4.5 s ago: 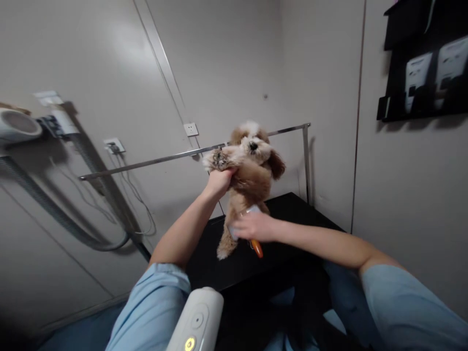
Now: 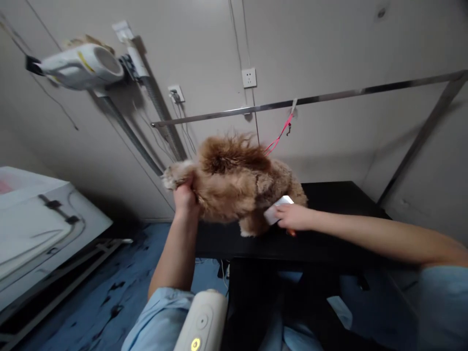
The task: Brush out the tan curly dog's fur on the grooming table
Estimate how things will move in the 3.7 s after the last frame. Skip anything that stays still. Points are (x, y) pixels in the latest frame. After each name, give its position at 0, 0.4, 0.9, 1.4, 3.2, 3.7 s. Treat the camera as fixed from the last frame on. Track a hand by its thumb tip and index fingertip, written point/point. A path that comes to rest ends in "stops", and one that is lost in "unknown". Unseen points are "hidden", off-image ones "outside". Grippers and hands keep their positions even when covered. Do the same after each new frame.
slicker brush with orange handle: (280, 212) (252, 227) (277, 169) (314, 153) (334, 89) (314, 128)
tan curly dog: (238, 185) (246, 182) (284, 150) (333, 69) (298, 56) (299, 46)
left hand: (198, 165)/(193, 164) (227, 156)/(219, 154) (285, 114)/(274, 109) outside/(357, 1) outside outside
right hand: (272, 226)/(274, 224) (247, 235)/(252, 235) (264, 194)/(265, 195) (296, 159)/(299, 165) (302, 129)/(307, 137) (296, 138)/(301, 142)

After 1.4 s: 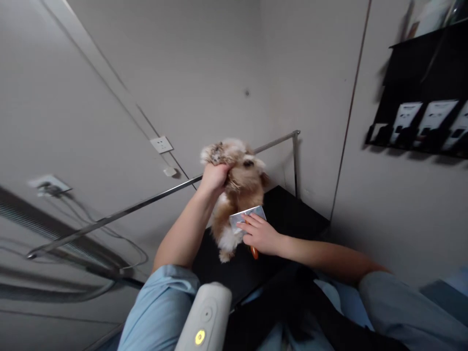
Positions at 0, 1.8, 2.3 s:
slicker brush with orange handle: (248, 221) (242, 172) (241, 195)
tan curly dog: (238, 193) (213, 178) (211, 172)
left hand: (242, 156)/(234, 153) (222, 134)/(222, 128) (207, 115)/(206, 113)
right hand: (240, 233)/(243, 234) (234, 205)/(240, 207) (233, 206)/(237, 208)

